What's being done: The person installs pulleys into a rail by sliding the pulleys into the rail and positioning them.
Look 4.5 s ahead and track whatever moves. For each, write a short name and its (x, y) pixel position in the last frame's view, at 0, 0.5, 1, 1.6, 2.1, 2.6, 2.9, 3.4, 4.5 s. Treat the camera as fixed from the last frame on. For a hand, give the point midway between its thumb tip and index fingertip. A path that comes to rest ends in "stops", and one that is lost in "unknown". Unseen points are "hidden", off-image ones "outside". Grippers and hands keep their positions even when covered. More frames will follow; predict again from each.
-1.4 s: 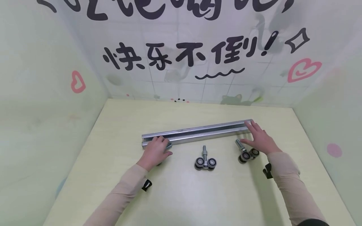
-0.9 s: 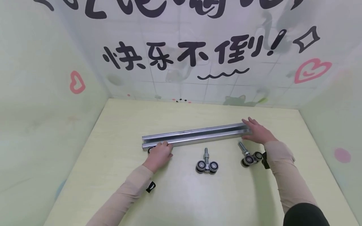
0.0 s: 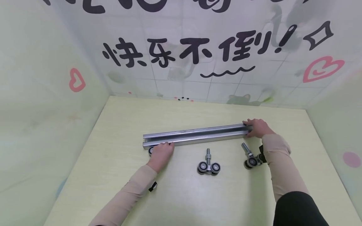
metal pulley with black wheels and threaded bolt: (154, 151) (153, 152) (156, 161) (155, 158) stops
left hand: (165, 147) (165, 147) (152, 149) (148, 151) (148, 151) (146, 152) (146, 154) stops

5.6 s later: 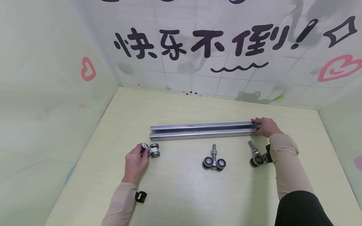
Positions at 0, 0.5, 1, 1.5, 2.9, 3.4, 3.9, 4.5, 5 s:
metal pulley with black wheels and threaded bolt: (151, 150) (145, 149) (141, 147) (140, 143) (141, 133) (144, 133) (146, 132) (148, 131) (150, 130)
left hand: (144, 147) (138, 147) (134, 144) (132, 140) (134, 130) (137, 129) (140, 129) (143, 128) (146, 129)

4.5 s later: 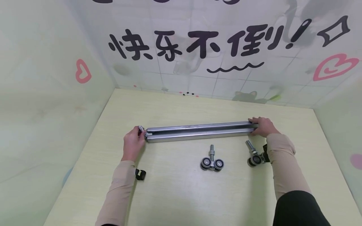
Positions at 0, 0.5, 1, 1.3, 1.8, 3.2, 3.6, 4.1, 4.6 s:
metal pulley with black wheels and threaded bolt: (145, 133) (147, 132) (148, 132) (149, 132) (151, 131) (158, 131) stops
left hand: (139, 130) (142, 131) (144, 130) (144, 130) (147, 131) (154, 130) (153, 133) stops
right hand: (245, 127) (245, 126) (245, 127) (245, 127) (245, 127) (245, 127) (244, 127) (244, 127) (219, 123)

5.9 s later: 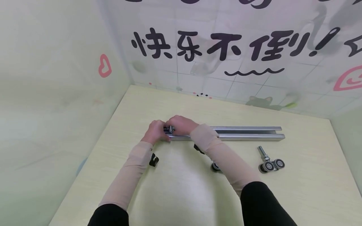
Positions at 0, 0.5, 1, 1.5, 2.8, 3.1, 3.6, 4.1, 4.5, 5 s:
metal pulley with black wheels and threaded bolt: (171, 130) (170, 131) (170, 131) (171, 131) (183, 130) (187, 130) (193, 130) (198, 130) (205, 130) (212, 130)
right hand: (166, 131) (166, 130) (166, 129) (167, 129) (181, 129) (185, 129) (190, 129) (196, 129) (202, 129) (208, 130)

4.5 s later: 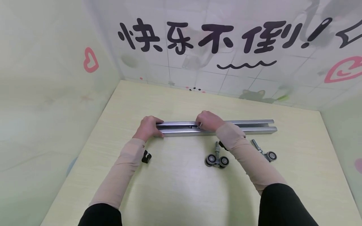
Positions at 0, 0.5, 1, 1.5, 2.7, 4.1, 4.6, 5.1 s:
metal pulley with black wheels and threaded bolt: (199, 126) (205, 126) (211, 126) (218, 125) (236, 125) (254, 124) (260, 124) (264, 124)
right hand: (195, 125) (201, 125) (206, 125) (214, 125) (231, 125) (250, 125) (256, 124) (261, 124)

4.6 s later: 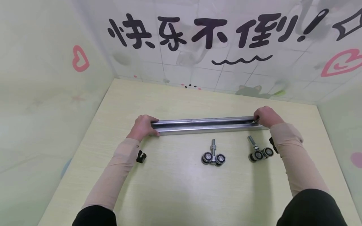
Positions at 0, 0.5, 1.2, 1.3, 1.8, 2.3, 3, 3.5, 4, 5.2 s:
metal pulley with black wheels and threaded bolt: (256, 121) (260, 121) (264, 120) (265, 120) (265, 120) (272, 116) stops
left hand: (154, 127) (154, 127) (154, 127) (154, 127) (154, 128) (154, 127) (154, 128) (180, 120) (206, 135) (210, 143)
right hand: (252, 121) (257, 120) (263, 120) (263, 120) (259, 118) (240, 122) stops

